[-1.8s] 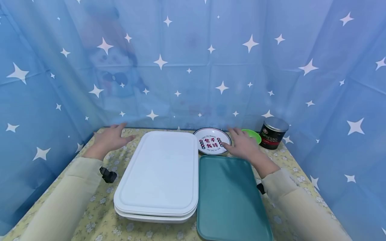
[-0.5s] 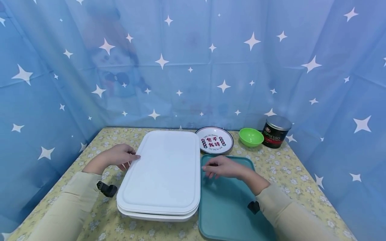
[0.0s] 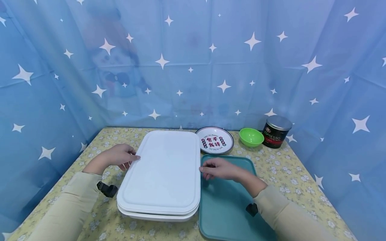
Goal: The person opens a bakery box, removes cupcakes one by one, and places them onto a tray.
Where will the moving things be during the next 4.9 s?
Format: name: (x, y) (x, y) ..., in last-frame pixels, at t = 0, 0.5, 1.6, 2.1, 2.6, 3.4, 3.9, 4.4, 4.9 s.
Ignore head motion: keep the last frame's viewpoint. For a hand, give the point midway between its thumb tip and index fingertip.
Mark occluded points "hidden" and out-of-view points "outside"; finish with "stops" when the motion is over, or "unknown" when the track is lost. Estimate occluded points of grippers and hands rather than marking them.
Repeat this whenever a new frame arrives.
white plastic box lid: (163, 168) (164, 168) (159, 156) (143, 150) (126, 146) (92, 147) (91, 149) (97, 152) (98, 156)
left hand: (144, 159) (143, 159) (136, 146) (120, 140) (99, 138) (63, 137) (64, 140) (74, 147) (77, 154)
right hand: (205, 171) (204, 171) (197, 159) (183, 151) (167, 147) (134, 148) (129, 151) (132, 152) (133, 152)

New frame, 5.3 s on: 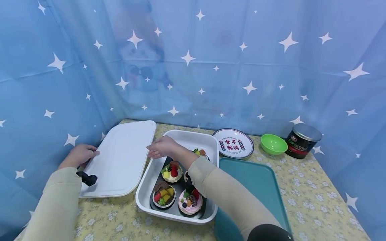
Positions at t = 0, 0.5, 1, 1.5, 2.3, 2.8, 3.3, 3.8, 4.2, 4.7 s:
white plastic box lid: (119, 155) (121, 161) stops
left hand: (101, 153) (101, 152) (108, 134) (120, 133) (153, 141) (163, 146) (163, 149) stops
right hand: (152, 149) (147, 149) (153, 140) (187, 137) (207, 151) (205, 155) (205, 158) stops

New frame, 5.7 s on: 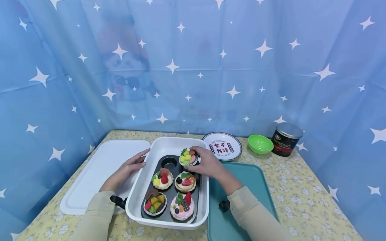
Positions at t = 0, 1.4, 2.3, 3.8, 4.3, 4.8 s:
cupcake with yellow and green fruit: (188, 157) (210, 152) (221, 154) (222, 162) stops
right hand: (191, 160) (212, 154) (225, 155) (225, 162) stops

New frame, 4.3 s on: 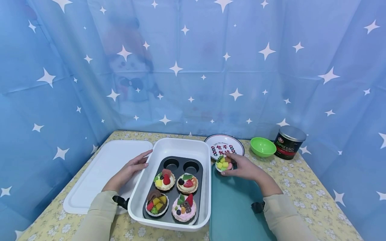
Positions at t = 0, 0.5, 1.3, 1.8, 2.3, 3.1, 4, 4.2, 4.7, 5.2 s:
right hand: (228, 163) (228, 161) (227, 160) (222, 158) (208, 159) (179, 169) (169, 175) (168, 177) (168, 179) (168, 181)

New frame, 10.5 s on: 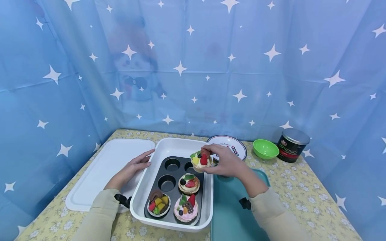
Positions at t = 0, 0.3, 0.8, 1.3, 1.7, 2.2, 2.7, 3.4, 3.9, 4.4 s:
cream cupcake with strawberry and yellow fruit: (201, 161) (213, 160) (231, 159) (241, 155) (248, 156) (250, 162) (249, 165) (247, 169) stops
right hand: (206, 160) (217, 159) (235, 159) (246, 155) (253, 155) (256, 160) (254, 163) (252, 167) stops

